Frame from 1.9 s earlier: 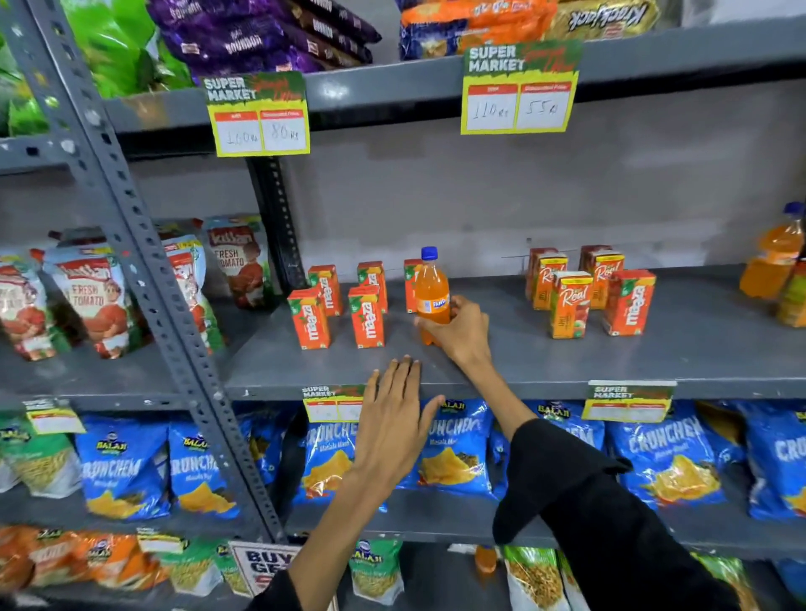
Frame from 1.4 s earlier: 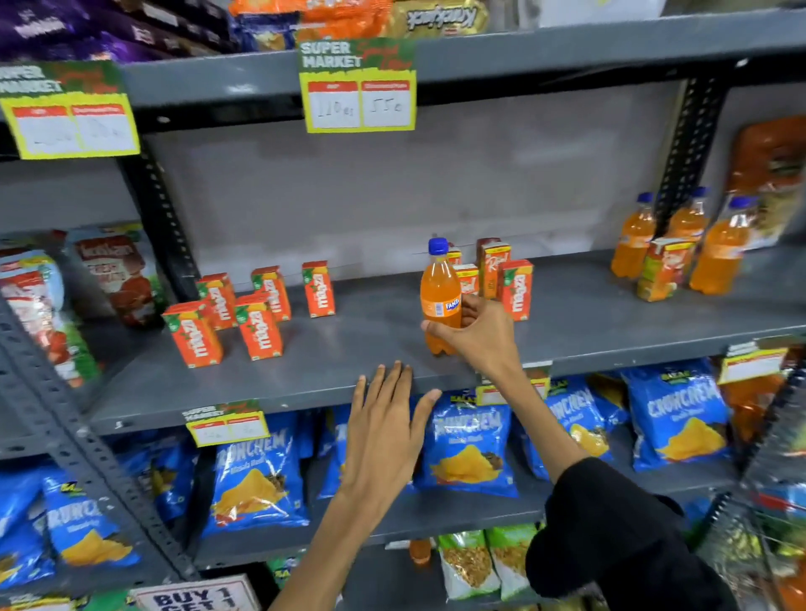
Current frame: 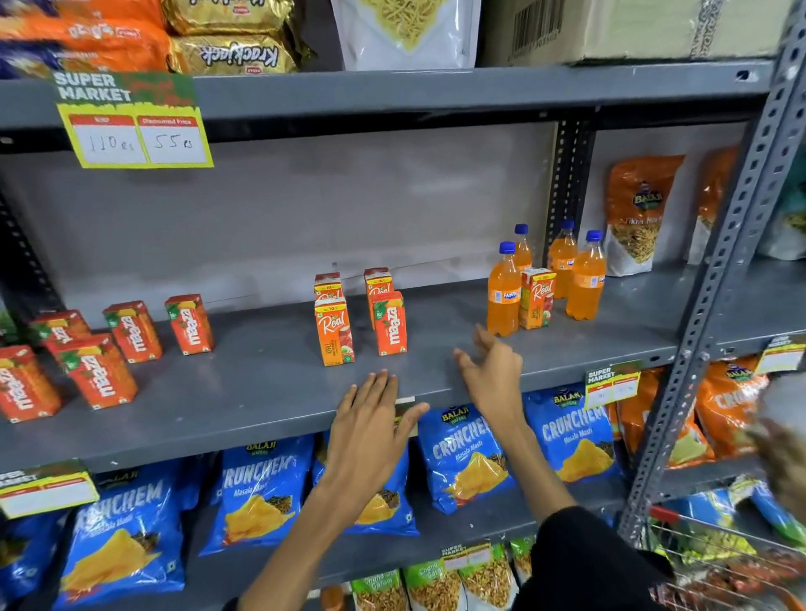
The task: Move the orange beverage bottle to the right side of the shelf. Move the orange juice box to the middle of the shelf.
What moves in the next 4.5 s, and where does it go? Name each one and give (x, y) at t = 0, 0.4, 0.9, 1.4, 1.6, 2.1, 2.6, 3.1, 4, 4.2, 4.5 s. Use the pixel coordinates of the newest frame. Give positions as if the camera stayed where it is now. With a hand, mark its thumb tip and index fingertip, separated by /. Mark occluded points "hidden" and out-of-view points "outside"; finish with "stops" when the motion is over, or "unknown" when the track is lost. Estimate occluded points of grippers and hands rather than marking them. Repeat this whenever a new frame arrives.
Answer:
Maaza juice box: (389, 322) (389, 316) (339, 347) (177, 352) (183, 353) stops
Real juice box: (536, 299) (536, 299) (536, 299) (536, 299) (536, 299) (536, 299) (536, 299) (536, 290) (425, 315) (396, 317) (394, 320)
left hand: (419, 405)/(388, 379) (377, 405)/(344, 377) (296, 431)/(268, 409) (166, 456)/(149, 434) (164, 455)/(150, 435) (190, 453)/(175, 423) (399, 402)/(368, 380) (439, 390)/(403, 379) (403, 393)/(368, 378) (402, 392)/(368, 375) (404, 394)/(372, 370)
right hand: (450, 350)/(474, 329) (367, 338)/(391, 329) (312, 368)/(337, 358) (139, 378)/(174, 368) (146, 380)/(186, 364) (182, 372)/(237, 347) (483, 324)/(490, 317) (521, 311)/(539, 302) (392, 337)/(423, 322) (373, 340)/(409, 320) (371, 346)/(412, 324)

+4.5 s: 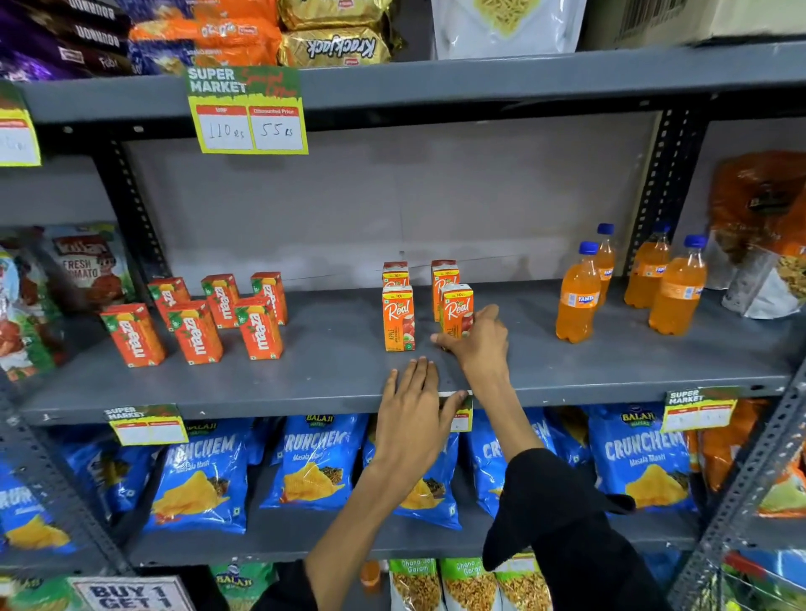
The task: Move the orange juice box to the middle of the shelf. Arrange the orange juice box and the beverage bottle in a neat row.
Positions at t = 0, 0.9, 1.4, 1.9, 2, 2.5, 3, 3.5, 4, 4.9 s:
orange soda bottle with blue cap: (578, 295) (578, 295) (578, 295) (578, 295) (578, 295) (578, 295) (578, 295) (578, 295) (578, 295) (615, 289)
left hand: (462, 389)/(432, 361) (217, 352)/(170, 342) (210, 351)/(169, 339) (200, 351)/(165, 337) (194, 350)/(162, 337) (391, 342)/(360, 325) (413, 343)/(377, 327) (417, 334)/(378, 319) (576, 328)/(553, 307) (628, 320)/(606, 302)
right hand: (432, 338)/(475, 319) (233, 356)/(276, 334) (231, 356)/(272, 337) (224, 356)/(274, 331) (233, 354)/(280, 328) (437, 332)/(460, 316) (437, 343)/(470, 327) (439, 340)/(471, 319) (634, 317)/(669, 301) (661, 318)/(687, 306)

